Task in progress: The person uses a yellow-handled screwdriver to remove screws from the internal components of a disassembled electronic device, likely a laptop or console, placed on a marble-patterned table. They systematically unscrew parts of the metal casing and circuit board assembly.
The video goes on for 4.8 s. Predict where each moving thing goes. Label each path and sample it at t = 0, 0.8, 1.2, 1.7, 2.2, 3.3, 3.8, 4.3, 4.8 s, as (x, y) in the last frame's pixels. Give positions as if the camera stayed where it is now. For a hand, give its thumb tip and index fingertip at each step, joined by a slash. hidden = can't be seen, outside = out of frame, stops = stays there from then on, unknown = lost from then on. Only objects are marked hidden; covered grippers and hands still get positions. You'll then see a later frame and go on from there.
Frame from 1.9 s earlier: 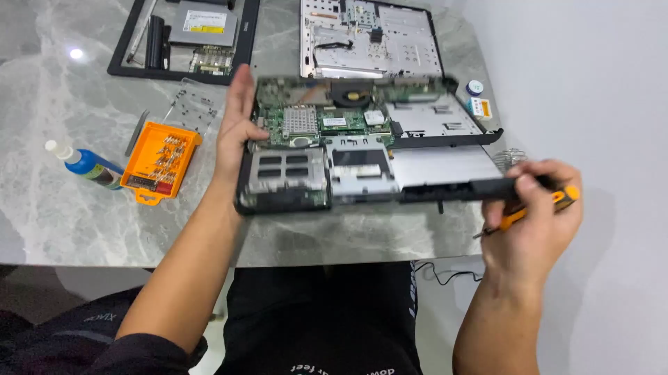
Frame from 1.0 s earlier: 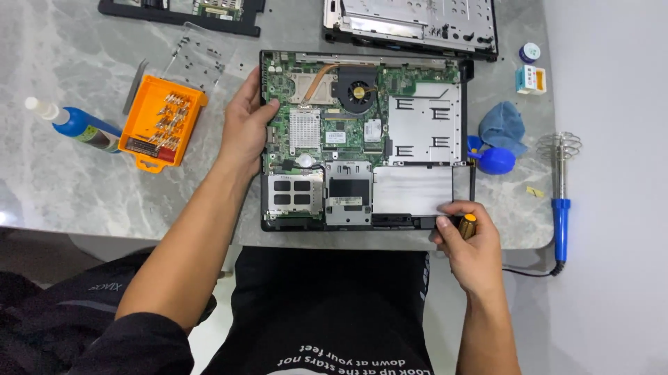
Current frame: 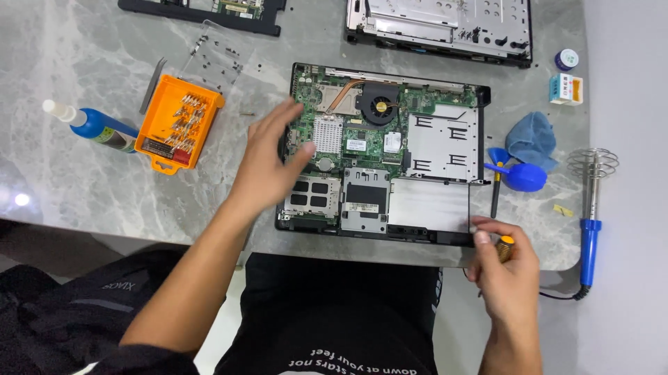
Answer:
yellow and black screwdriver: (502, 251) (436, 175) (413, 164) (410, 162) (405, 162) (411, 157) (401, 155) (402, 160) (397, 160)
left hand: (315, 143)/(302, 102) (362, 228)/(365, 172) (361, 236)/(362, 184) (355, 232)/(355, 154) (349, 237)/(356, 157) (406, 171)/(415, 162) (402, 174)/(390, 162) (395, 177)/(394, 170) (403, 171)/(387, 163)
right hand: (481, 233)/(480, 234) (448, 176)/(462, 156) (418, 162)/(428, 143) (414, 163)/(419, 137) (410, 161)/(411, 133) (397, 158)/(414, 153) (395, 155)/(403, 149) (407, 155)/(407, 147) (404, 148)/(395, 143)

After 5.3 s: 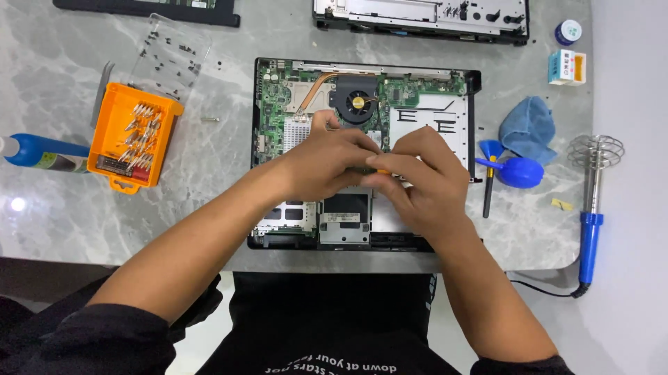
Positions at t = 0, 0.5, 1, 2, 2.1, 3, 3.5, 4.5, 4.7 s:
left hand: (373, 181)/(376, 177) (383, 185)/(373, 168) (375, 180)/(372, 169) (377, 186)/(370, 175) (374, 189)/(370, 179) (373, 177)/(372, 171) (382, 182)/(369, 175) (379, 183)/(366, 173) (371, 180)/(364, 169)
right hand: (367, 175)/(369, 156) (384, 161)/(377, 150) (370, 171)/(376, 157) (372, 154)/(378, 151) (364, 163)/(366, 156) (373, 165)/(368, 155) (365, 167)/(387, 165) (367, 171)/(369, 153) (374, 167)/(372, 151)

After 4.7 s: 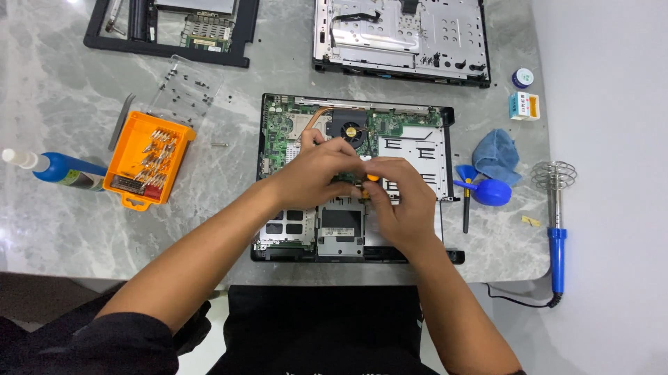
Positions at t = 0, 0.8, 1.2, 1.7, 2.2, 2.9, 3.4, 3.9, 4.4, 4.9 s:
left hand: (363, 195)/(357, 186) (364, 195)/(361, 187) (364, 198)/(356, 188) (367, 196)/(362, 186) (367, 192)/(362, 183) (369, 196)/(363, 186) (369, 191)/(364, 183) (366, 189)/(362, 182) (368, 190)/(368, 181) (357, 183)/(359, 174)

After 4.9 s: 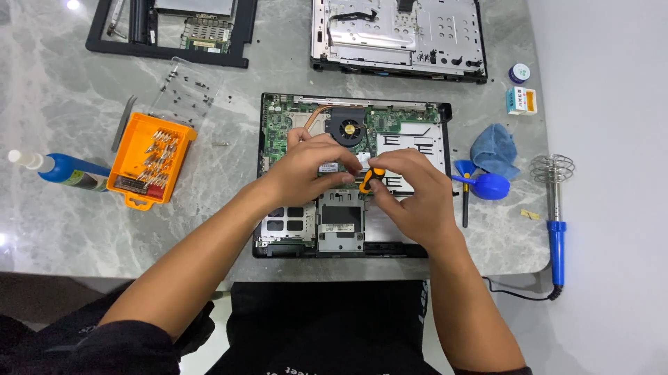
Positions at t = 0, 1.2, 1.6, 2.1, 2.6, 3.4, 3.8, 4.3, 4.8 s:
yellow and black screwdriver: (371, 180) (427, 157) (431, 158) (414, 162) (410, 165) (442, 187) (389, 240) (368, 233) (364, 238)
small dark screw: hidden (378, 166) (380, 166) hidden hidden hidden (219, 177) stops
left hand: (356, 179)/(357, 170) (373, 176)/(373, 164) (377, 167)/(378, 160) (216, 180)/(214, 179) (211, 180)/(213, 182) (270, 212)/(252, 174) (353, 265)/(362, 198) (350, 272)/(354, 229) (350, 235)/(360, 227)
right hand: (374, 178)/(370, 161) (465, 152)/(474, 142) (470, 156)/(478, 145) (443, 161)/(450, 151) (439, 159)/(444, 151) (472, 194)/(472, 190) (391, 259)/(400, 227) (362, 243)/(370, 212) (363, 242)/(364, 222)

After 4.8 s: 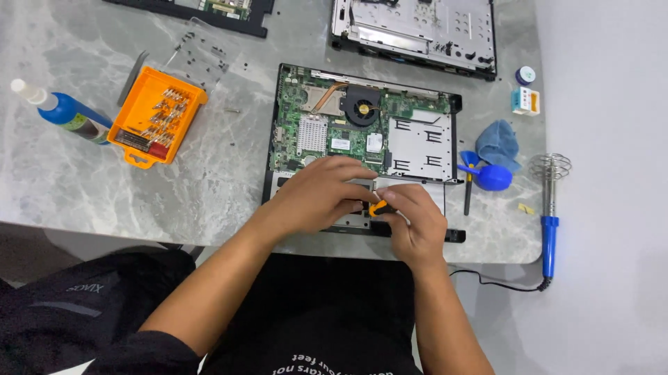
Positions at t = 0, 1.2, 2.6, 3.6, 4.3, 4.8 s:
left hand: (363, 209)/(372, 202) (379, 216)/(376, 210) (377, 216)/(377, 210) (378, 216)/(378, 208) (375, 212)/(370, 205) (381, 216)/(373, 208)

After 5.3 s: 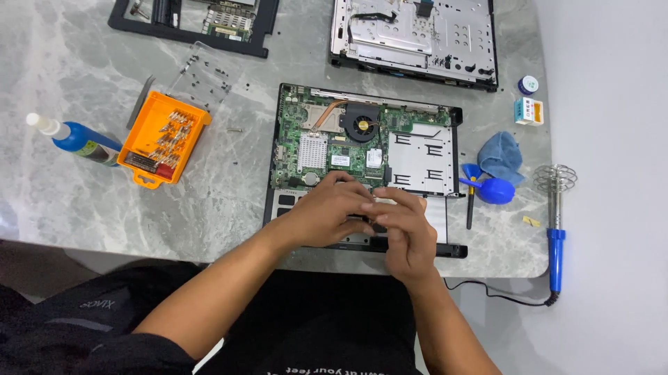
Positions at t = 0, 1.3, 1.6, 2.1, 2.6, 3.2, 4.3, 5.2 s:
right hand: (393, 226)/(376, 220) (394, 229)/(374, 215) (394, 250)/(379, 220) (404, 217)/(384, 212) (398, 219)/(387, 206) (395, 219)/(386, 206) (384, 222)/(386, 207) (378, 223)/(390, 206)

